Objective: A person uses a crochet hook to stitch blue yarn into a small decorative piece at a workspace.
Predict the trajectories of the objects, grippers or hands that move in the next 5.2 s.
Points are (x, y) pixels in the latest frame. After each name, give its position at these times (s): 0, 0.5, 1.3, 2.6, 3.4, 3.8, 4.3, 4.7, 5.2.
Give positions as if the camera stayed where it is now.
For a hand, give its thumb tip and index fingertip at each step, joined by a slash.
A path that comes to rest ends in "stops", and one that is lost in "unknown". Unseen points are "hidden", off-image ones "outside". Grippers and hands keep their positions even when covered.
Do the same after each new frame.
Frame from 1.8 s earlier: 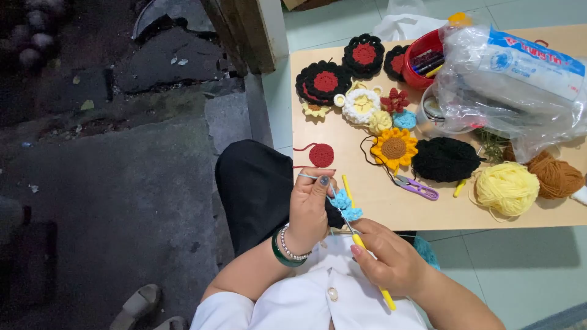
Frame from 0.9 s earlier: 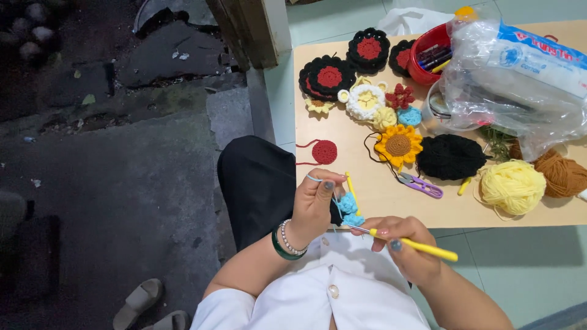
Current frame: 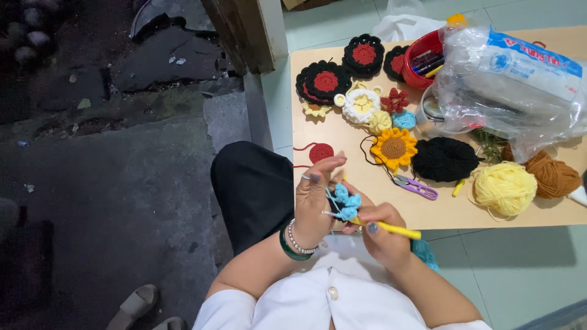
yellow-handled crochet hook: (378, 225) (392, 201) (408, 192) (401, 210) (406, 217) (408, 225) (412, 232) (412, 210) (390, 214)
blue and black crochet piece: (342, 204) (367, 199) (377, 195) (357, 214) (353, 230) (352, 233) (353, 233) (356, 215) (354, 208)
left hand: (315, 173)/(340, 165) (325, 179)/(331, 171) (350, 204)/(337, 202) (350, 217)/(361, 173) (343, 230)/(369, 191) (342, 234)/(371, 196) (342, 232)/(372, 213) (352, 222)/(359, 172) (353, 218)/(338, 164)
right hand: (370, 224)/(358, 219) (395, 198)/(390, 200) (407, 189)/(395, 187) (402, 207)/(392, 200) (401, 217)/(393, 214) (400, 229)/(393, 224) (403, 236)/(392, 237) (401, 208)/(394, 211) (383, 208)/(379, 209)

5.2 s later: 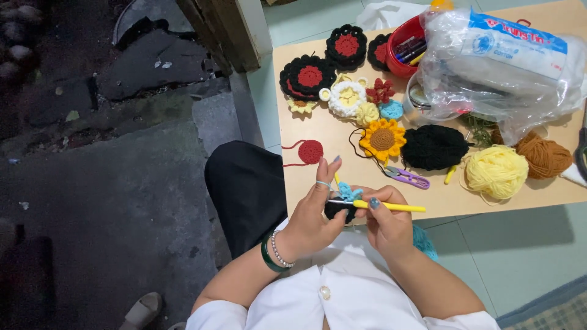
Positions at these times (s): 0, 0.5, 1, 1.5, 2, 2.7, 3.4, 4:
yellow-handled crochet hook: (378, 205) (380, 204) (386, 203) (375, 196) (395, 215) (402, 219) (376, 201) (393, 215)
blue and black crochet piece: (342, 203) (344, 202) (345, 199) (342, 191) (340, 209) (339, 218) (341, 197) (336, 210)
left hand: (341, 212)/(322, 160) (345, 211)/(327, 156) (347, 207)/(323, 154) (340, 199)/(300, 158) (338, 219)/(318, 159) (336, 225)/(332, 162) (341, 208)/(306, 172) (332, 216)/(315, 158)
right hand: (371, 200)/(367, 201) (377, 198)/(371, 203) (379, 195)/(378, 199) (382, 196)/(375, 189) (388, 214)/(382, 209) (395, 217)/(386, 212) (382, 201)/(376, 197) (387, 215)/(381, 210)

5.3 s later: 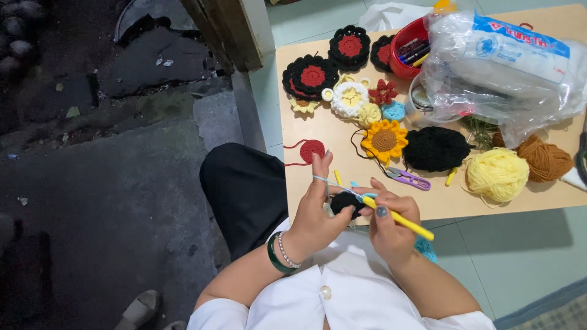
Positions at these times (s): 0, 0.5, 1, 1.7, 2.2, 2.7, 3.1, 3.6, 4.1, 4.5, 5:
yellow-handled crochet hook: (391, 215) (381, 181) (406, 179) (384, 237) (364, 242) (357, 227) (348, 233) (353, 241) (357, 242) (374, 239) (389, 242)
blue and black crochet piece: (350, 202) (349, 197) (351, 212) (342, 205) (338, 209) (336, 206) (326, 206) (333, 209) (324, 198) (327, 201) (329, 200)
left hand: (347, 208)/(313, 155) (349, 205)/(310, 155) (347, 219)/(326, 159) (349, 212)/(318, 159) (349, 212)/(310, 178) (337, 211)/(308, 156) (321, 218)/(341, 167) (332, 227)/(354, 173) (317, 209)/(330, 154) (318, 208)/(343, 165) (320, 207)/(343, 164)
right hand: (379, 206)/(377, 206) (387, 176)/(382, 176) (398, 183)/(392, 188) (364, 223)/(362, 217) (360, 228)/(354, 225) (349, 219)/(348, 227) (336, 225)/(337, 234) (341, 230)/(340, 239) (350, 234)/(346, 238) (365, 235)/(354, 233) (382, 236)/(371, 236)

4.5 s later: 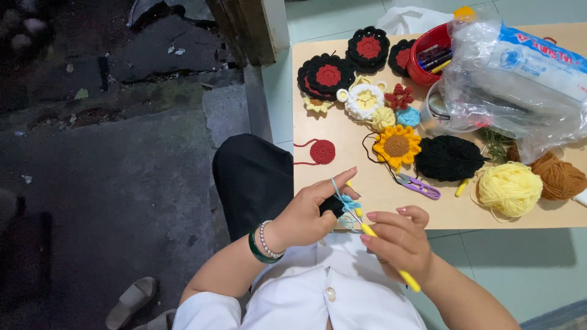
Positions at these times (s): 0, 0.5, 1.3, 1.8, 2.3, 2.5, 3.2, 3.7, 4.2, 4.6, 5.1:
yellow-handled crochet hook: (382, 248) (398, 252) (395, 243) (395, 243) (389, 240) (380, 234) (375, 209) (414, 193) (428, 194) (397, 206) (389, 207)
blue and black crochet piece: (337, 205) (339, 204) (346, 210) (346, 210) (346, 210) (350, 211) (351, 192) (396, 179) (406, 179) (379, 191) (380, 187)
left hand: (326, 212)/(355, 171) (329, 211)/(355, 169) (341, 213)/(360, 173) (344, 213)/(362, 174) (346, 211)/(360, 175) (350, 219)/(348, 160) (357, 203)/(310, 161) (340, 190)/(353, 184) (358, 198)/(359, 192) (369, 214)/(372, 210) (363, 179)/(378, 171)
right hand: (374, 243)/(363, 240) (391, 246)/(380, 244) (385, 237)/(382, 230) (384, 237)/(381, 229) (378, 231)/(376, 227) (370, 229)/(372, 222) (362, 199)/(357, 186) (400, 180)/(397, 174) (403, 178)/(399, 173) (377, 196)/(364, 189) (376, 190)/(365, 182)

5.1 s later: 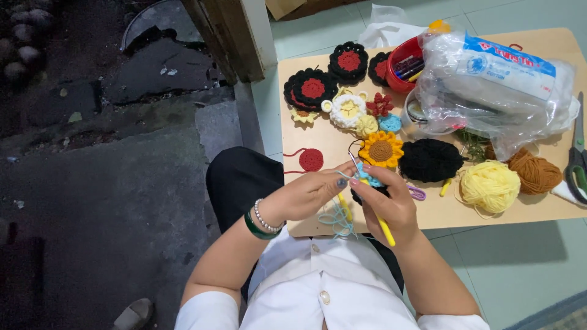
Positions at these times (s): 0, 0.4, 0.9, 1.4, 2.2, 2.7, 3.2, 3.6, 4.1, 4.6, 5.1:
yellow-handled crochet hook: (375, 205) (367, 203) (383, 200) (376, 215) (383, 218) (399, 196) (413, 192) (390, 254) (383, 258) (377, 237) (375, 246)
blue and black crochet piece: (366, 186) (365, 182) (360, 193) (346, 199) (351, 199) (351, 219) (351, 224) (345, 212) (354, 209) (355, 213) (344, 213)
left hand: (349, 179)/(364, 172) (341, 159)/(364, 165) (371, 213)/(356, 156) (353, 213)/(355, 190) (361, 210)/(348, 153) (348, 217)/(347, 162) (347, 224)/(358, 175) (350, 220)/(345, 164) (362, 220)/(337, 180) (361, 221)/(341, 179) (340, 217)/(356, 205)
right hand: (362, 190)/(351, 182) (359, 189)/(349, 181) (376, 196)/(373, 175) (362, 202)/(354, 199) (368, 203)/(361, 206) (397, 201)/(399, 197) (400, 200)/(390, 204) (368, 236)/(363, 229) (366, 244)/(363, 236) (361, 226)/(366, 224) (358, 226)/(359, 232)

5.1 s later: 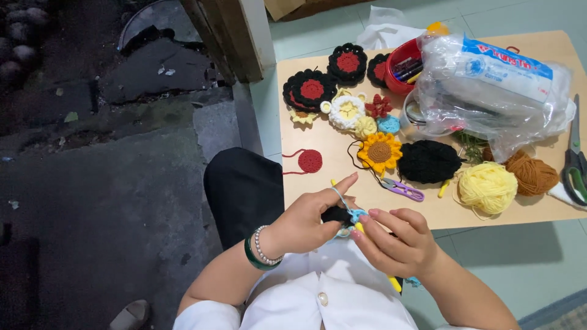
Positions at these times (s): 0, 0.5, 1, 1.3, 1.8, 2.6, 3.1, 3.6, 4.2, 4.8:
yellow-handled crochet hook: (374, 251) (394, 244) (379, 197) (372, 203) (379, 192) (373, 195) (380, 220) (406, 217) (415, 219) (367, 237)
blue and black crochet piece: (343, 217) (343, 201) (344, 197) (341, 199) (341, 203) (344, 188) (350, 203) (350, 223) (347, 221) (347, 216)
left hand: (338, 221)/(354, 209) (331, 204)/(356, 183) (346, 208)/(357, 174) (347, 204)/(357, 173) (346, 210)/(353, 168) (346, 195)/(333, 154) (359, 209)/(355, 178) (353, 223)/(364, 196) (349, 222)/(361, 195) (353, 223)/(368, 191)
right hand: (357, 231)/(358, 237) (382, 244)/(373, 235) (377, 192)/(368, 191) (370, 198)/(358, 195) (379, 187)/(366, 182) (373, 192)/(368, 184) (359, 207)/(368, 210) (406, 217)/(400, 213) (403, 215)/(389, 219) (354, 222)/(355, 227)

